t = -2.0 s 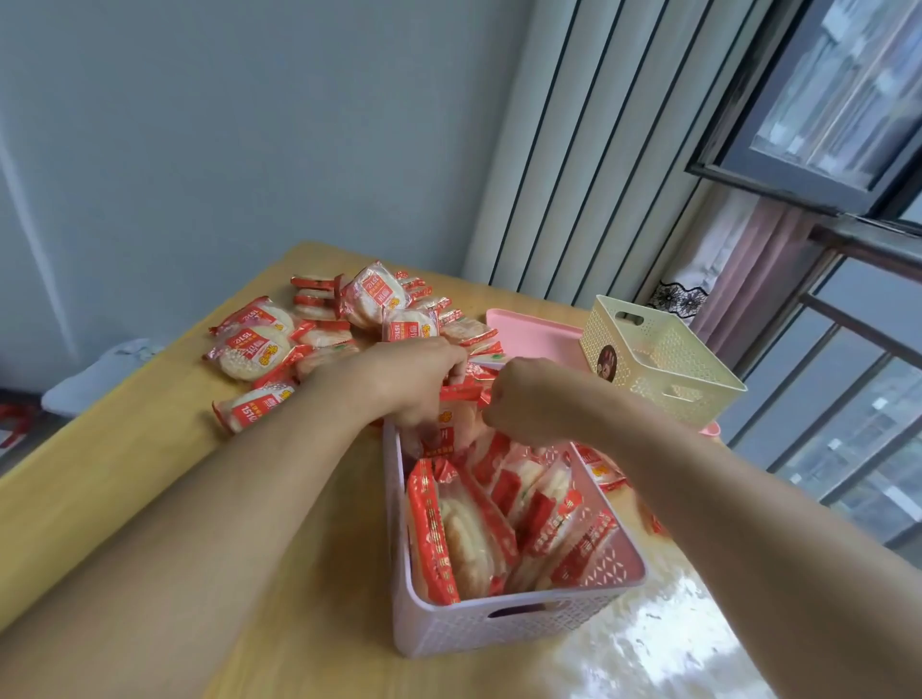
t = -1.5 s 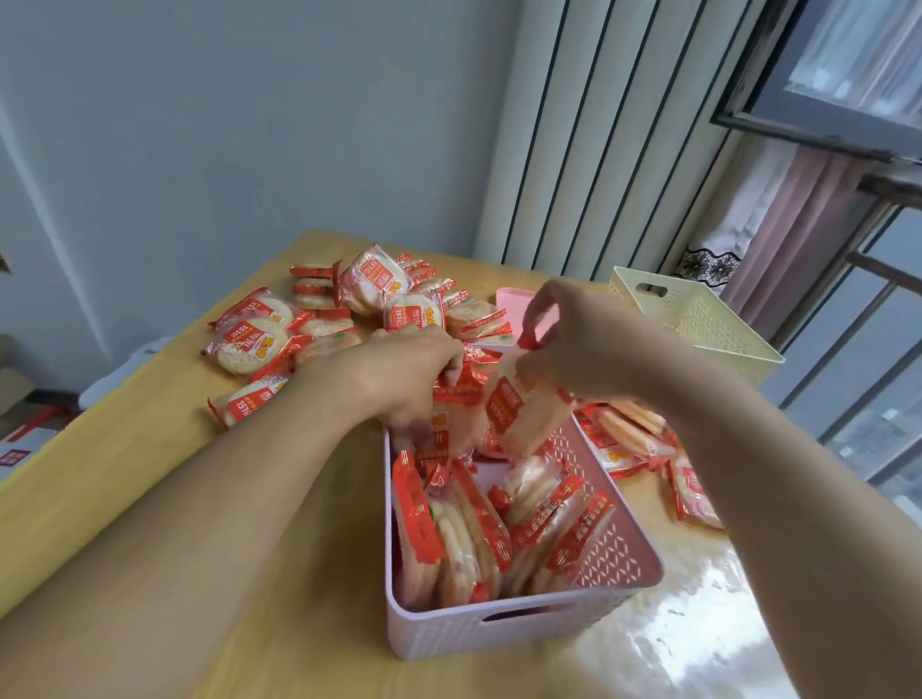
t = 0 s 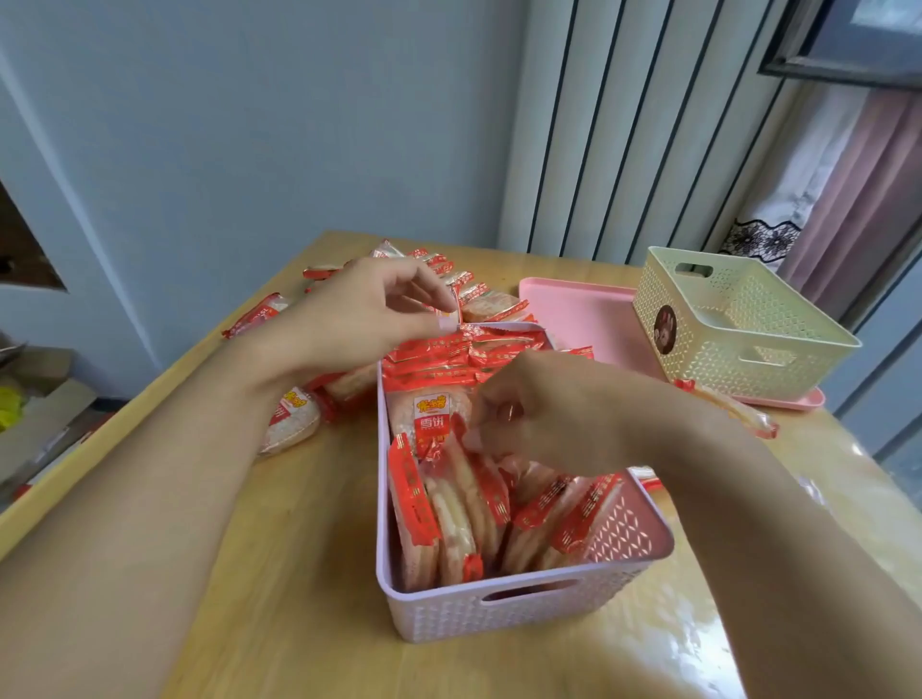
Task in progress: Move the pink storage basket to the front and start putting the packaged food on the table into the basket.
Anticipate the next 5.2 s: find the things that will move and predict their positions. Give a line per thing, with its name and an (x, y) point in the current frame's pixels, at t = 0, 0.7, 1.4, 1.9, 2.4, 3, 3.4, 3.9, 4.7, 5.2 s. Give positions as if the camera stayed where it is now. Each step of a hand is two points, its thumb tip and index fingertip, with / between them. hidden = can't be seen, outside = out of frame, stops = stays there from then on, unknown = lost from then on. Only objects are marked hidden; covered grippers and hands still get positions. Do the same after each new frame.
red-trimmed rice cracker packet: (480, 483) (437, 313) (463, 349) (455, 433) (435, 445) (443, 433) (444, 427) (433, 438) stops
red-trimmed rice cracker packet: (530, 483) (530, 483) (530, 483) (530, 483) (530, 483) (532, 456) (530, 403) (504, 282) (514, 337) (515, 389)
left hand: (455, 328)/(454, 315) (406, 313)/(426, 297) (446, 374)/(419, 296) (422, 396)/(450, 357) (426, 380)/(399, 417) (422, 450)/(443, 403) (417, 434)/(432, 385) (475, 248)/(485, 297) (524, 340)/(496, 271) (460, 433)/(465, 300)
right hand: (465, 437)/(489, 455) (475, 284)/(508, 277) (489, 309)/(473, 296) (488, 375)/(476, 360) (511, 425)/(488, 408) (529, 411)/(500, 416) (525, 351)/(516, 350) (534, 263)/(540, 248) (518, 373)/(518, 267) (521, 379)/(526, 342)

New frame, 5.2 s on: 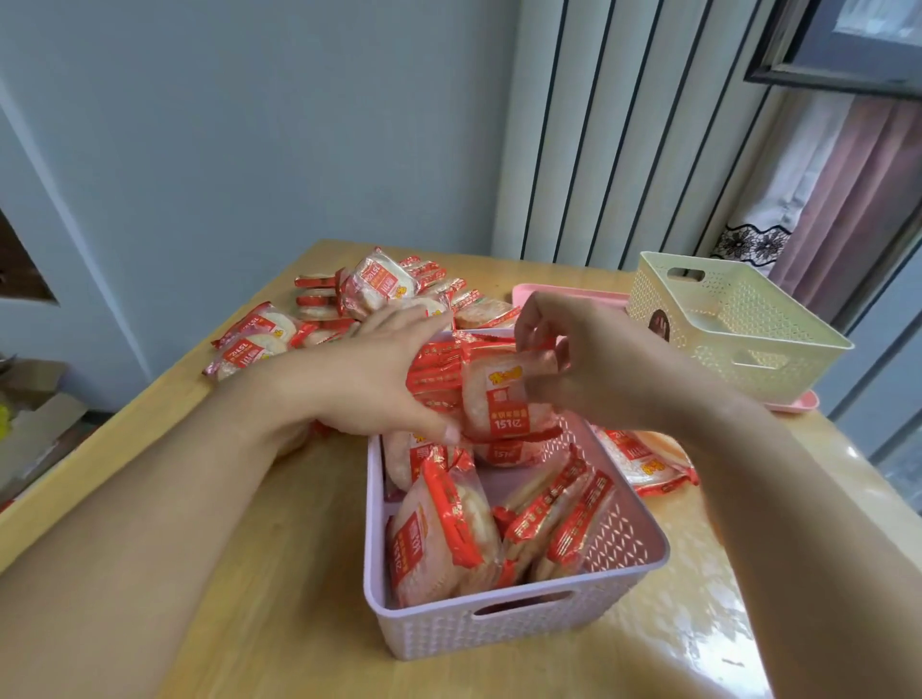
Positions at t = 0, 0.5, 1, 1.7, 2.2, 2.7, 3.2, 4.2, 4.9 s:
red-trimmed rice cracker packet: (507, 396) (509, 444) (517, 427) stops
red-trimmed rice cracker packet: (429, 536) (429, 536) (429, 536) (434, 455) (479, 334) (458, 333) (427, 451) (422, 480) (422, 480)
red-trimmed rice cracker packet: (481, 540) (481, 540) (481, 540) (477, 504) (516, 392) (542, 376) (549, 386) (495, 315) (435, 446)
left hand: (453, 441)/(456, 307) (405, 447)/(453, 311) (425, 453)/(449, 319) (407, 386)/(427, 263) (500, 347)/(454, 316) (462, 349)/(459, 274) (432, 428)/(442, 393) (471, 333)/(475, 310) (462, 446)/(480, 399)
right hand: (513, 386)/(517, 348) (531, 426)/(517, 399) (493, 460)/(453, 445) (447, 445)/(453, 400) (493, 369)/(502, 307) (555, 376)/(536, 313) (561, 391)/(533, 320) (540, 313)/(515, 254) (535, 532)/(496, 444)

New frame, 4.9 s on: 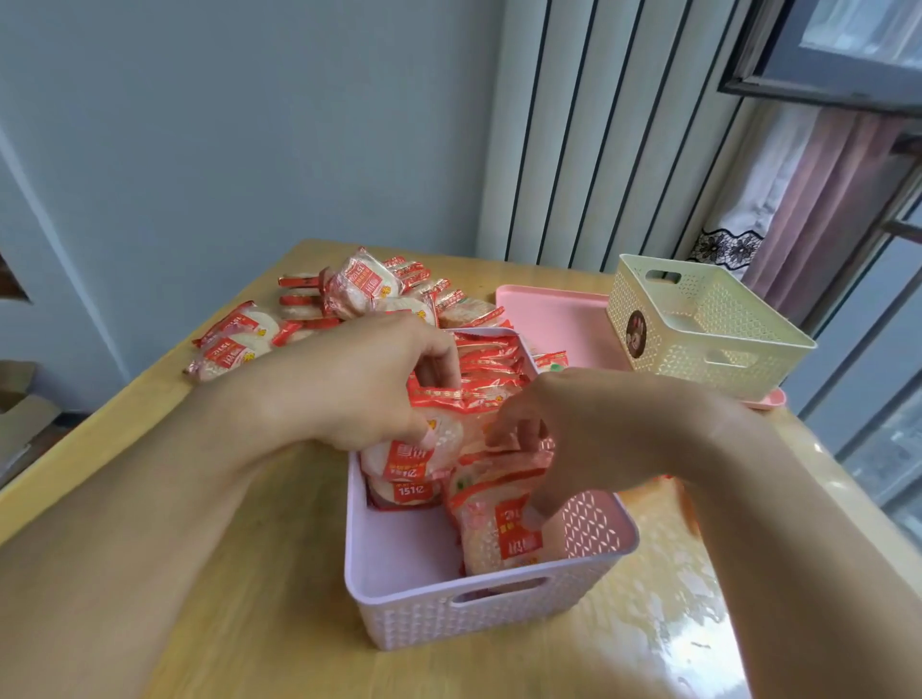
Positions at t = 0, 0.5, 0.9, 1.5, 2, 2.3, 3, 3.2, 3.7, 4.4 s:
red-trimmed rice cracker packet: (415, 440) (409, 451) (409, 474) (418, 488) stops
red-trimmed rice cracker packet: (490, 458) (480, 489) (491, 480) (495, 339) (475, 380) (509, 376) (525, 407) (515, 411) (491, 480) (491, 480)
red-trimmed rice cracker packet: (510, 526) (510, 526) (510, 526) (510, 526) (510, 526) (510, 526) (510, 526) (510, 526) (510, 526) (500, 416)
red-trimmed rice cracker packet: hidden (512, 477) (512, 477) (512, 477) (512, 477) (512, 477) (512, 477) (512, 477) (512, 477) (472, 383)
left hand: (442, 442)/(460, 395) (435, 443)/(447, 388) (427, 465)/(424, 406) (459, 361)/(472, 355) (454, 357)/(459, 315) (457, 413)/(451, 312) (414, 436)/(458, 339) (428, 456)/(463, 355) (435, 471)/(450, 339) (450, 348)/(465, 341)
right hand: (513, 523)/(476, 440) (502, 471)/(467, 438) (521, 446)/(493, 438) (509, 356)/(524, 323) (489, 371)/(485, 315) (505, 348)/(479, 256) (538, 384)/(545, 359) (531, 384)/(523, 358) (510, 415)/(504, 395) (525, 405)/(508, 343)

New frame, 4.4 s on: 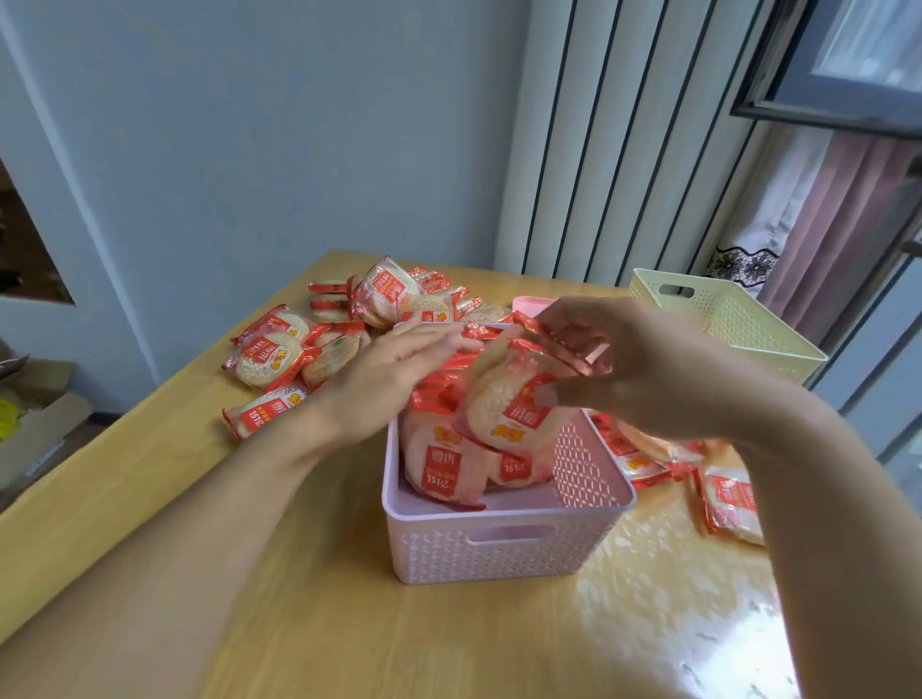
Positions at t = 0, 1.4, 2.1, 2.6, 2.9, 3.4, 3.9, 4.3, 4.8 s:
red-trimmed rice cracker packet: (516, 401) (455, 451) (440, 474) (448, 468) stops
red-trimmed rice cracker packet: (493, 363) (426, 307) (431, 305) (476, 302) (462, 311) (543, 387) (525, 457) stops
red-trimmed rice cracker packet: (732, 504) (732, 504) (732, 504) (732, 504) (732, 504) (732, 504) (732, 504) (732, 504) (774, 523)
left hand: (471, 342)/(484, 338) (384, 287)/(413, 292) (386, 283)/(419, 291) (401, 273)/(443, 295) (433, 299)/(426, 274) (510, 442)/(498, 318) (422, 484)/(476, 337) (420, 473)/(463, 335) (661, 485)/(680, 383)
right hand: (539, 395)/(525, 338) (494, 441)/(479, 408) (447, 458)/(499, 438) (499, 324)/(516, 297) (557, 326)/(511, 324) (541, 372)/(543, 333) (530, 439)/(534, 407) (550, 400)/(529, 387) (677, 525)/(669, 391)

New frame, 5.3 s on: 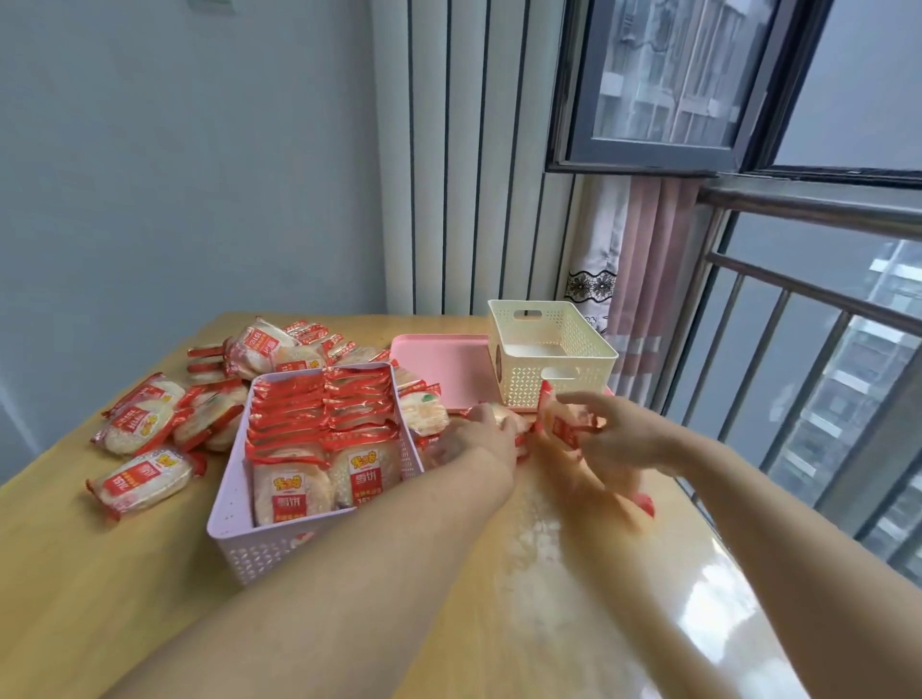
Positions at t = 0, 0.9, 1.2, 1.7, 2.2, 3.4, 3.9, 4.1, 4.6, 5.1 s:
red-trimmed rice cracker packet: (619, 476) (564, 431) (571, 374) (316, 275) (315, 333) (344, 351) (409, 298) (360, 366) (291, 491) (304, 497)
red-trimmed rice cracker packet: hidden hidden hidden (323, 353) (325, 396) (356, 401) (349, 399) (324, 413) (251, 329) (249, 348)
red-trimmed rice cracker packet: hidden hidden hidden hidden (243, 391) (286, 383) (302, 391) stops
left hand: (483, 468)/(499, 417) (499, 433)/(525, 409) (490, 379)/(525, 361) (274, 365)/(289, 342) (255, 414)/(273, 388) (343, 420)/(307, 342) (340, 418)/(339, 368) (338, 413)/(332, 377) (256, 360)/(233, 340) (256, 383)/(227, 360)
right hand: (586, 446)/(557, 394) (554, 420)/(549, 423) (557, 357)/(538, 376) (320, 310)/(332, 300) (320, 351)/(337, 338) (344, 350)/(353, 336) (403, 300)/(429, 277) (357, 371)/(351, 329) (289, 490)/(307, 465) (298, 365)/(318, 399)

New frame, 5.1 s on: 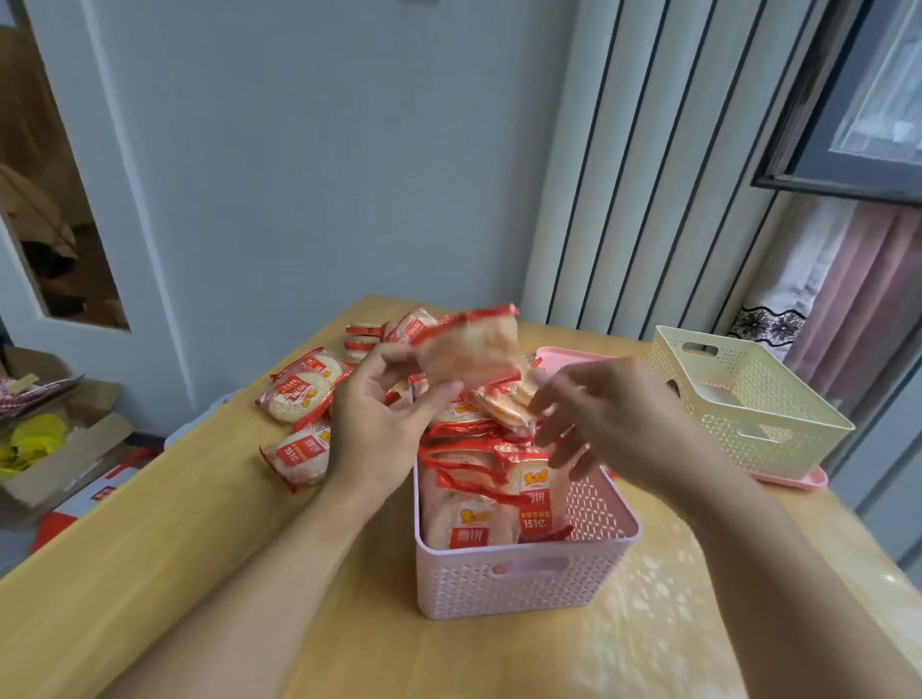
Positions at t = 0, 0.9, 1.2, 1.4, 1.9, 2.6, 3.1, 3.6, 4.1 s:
red-trimmed rice cracker packet: (468, 347) (552, 486) (547, 499) stops
red-trimmed rice cracker packet: (526, 389) (526, 389) (526, 389) (526, 389) (547, 358) (507, 458) (464, 522) stops
red-trimmed rice cracker packet: (501, 408) (501, 408) (501, 408) (501, 408) (501, 408) (501, 408) (501, 408) (522, 396) (525, 390)
red-trimmed rice cracker packet: (454, 409) hidden hidden hidden hidden hidden (454, 397) (475, 403) hidden
left hand: (460, 385)/(432, 355) (427, 495)/(501, 359) (430, 503)/(496, 371) (434, 505)/(494, 368) (445, 516)/(486, 359) (475, 516)/(457, 368) (460, 373)/(446, 369) (483, 365)/(487, 391) (501, 359)/(491, 342)
right hand: (525, 378)/(531, 420) (566, 479)/(549, 442) (562, 477)/(554, 452) (562, 403)/(560, 353) (576, 370)/(565, 350) (533, 455)/(533, 429) (497, 519)/(506, 501) (524, 433)/(531, 350) (536, 380)/(549, 355)

